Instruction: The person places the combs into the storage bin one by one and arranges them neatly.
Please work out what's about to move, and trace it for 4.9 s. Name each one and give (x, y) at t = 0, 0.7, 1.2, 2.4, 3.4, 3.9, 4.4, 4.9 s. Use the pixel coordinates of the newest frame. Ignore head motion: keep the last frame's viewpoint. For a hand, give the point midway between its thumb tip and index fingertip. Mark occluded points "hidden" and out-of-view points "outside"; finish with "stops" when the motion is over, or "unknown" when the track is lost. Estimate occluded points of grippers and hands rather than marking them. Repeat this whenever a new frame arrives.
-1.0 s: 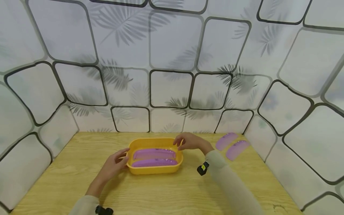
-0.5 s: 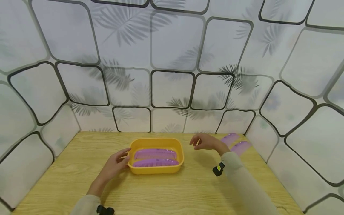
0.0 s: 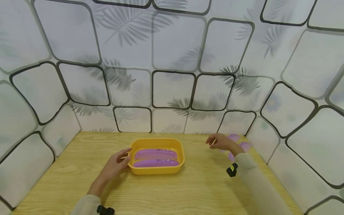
translucent purple comb: (241, 149) (241, 149) (235, 153) (236, 162) (235, 159) (230, 155) (223, 152) (213, 149)
right hand: (208, 145) (226, 146) (232, 151) (228, 157) (226, 152) (219, 147) (212, 144) (201, 141)

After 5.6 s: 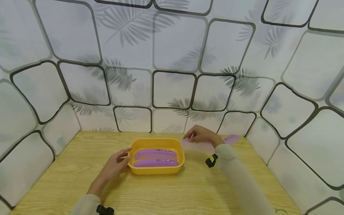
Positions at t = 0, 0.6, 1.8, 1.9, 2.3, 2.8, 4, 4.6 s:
translucent purple comb: (198, 146) (185, 143) (163, 146) (162, 146) (158, 149) (155, 151) (157, 154) (157, 154)
right hand: (186, 140) (174, 137) (152, 140) (151, 141) (147, 143) (144, 145) (150, 144) (163, 140)

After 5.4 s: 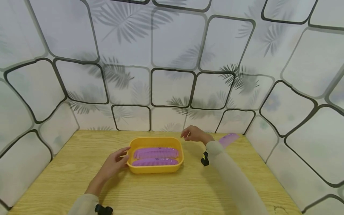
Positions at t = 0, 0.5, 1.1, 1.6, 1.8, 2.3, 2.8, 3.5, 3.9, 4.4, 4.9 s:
translucent purple comb: (227, 140) (227, 140) (227, 140) (227, 143) (229, 148) (227, 150) (227, 151) (225, 150) (225, 149) (223, 148) (221, 146)
right hand: (183, 138) (201, 139) (216, 142) (217, 144) (215, 145) (225, 148) (225, 147) (222, 144) (220, 142) (219, 140) (217, 138)

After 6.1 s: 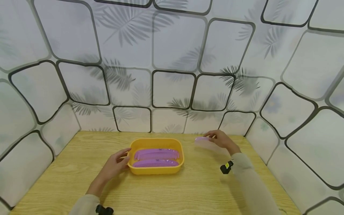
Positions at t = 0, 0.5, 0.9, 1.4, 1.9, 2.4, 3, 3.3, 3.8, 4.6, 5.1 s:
translucent purple comb: (210, 146) (204, 145) (200, 143) (197, 142) (193, 143) (188, 143) (182, 143) (178, 144) (173, 145) (167, 146) (164, 149)
right hand: (206, 138) (199, 137) (196, 136) (194, 134) (189, 136) (184, 136) (178, 137) (174, 138) (169, 139) (163, 140) (159, 141)

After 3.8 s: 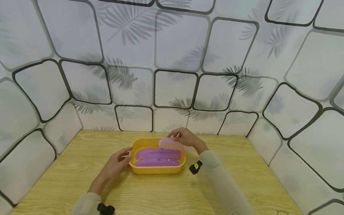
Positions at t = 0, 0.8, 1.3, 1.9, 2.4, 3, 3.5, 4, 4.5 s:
translucent purple comb: (175, 145) (169, 146) (165, 148) (163, 150) (162, 150) (159, 151) (156, 152) stops
right hand: (171, 138) (165, 140) (161, 141) (157, 143) (155, 143) (152, 144) stops

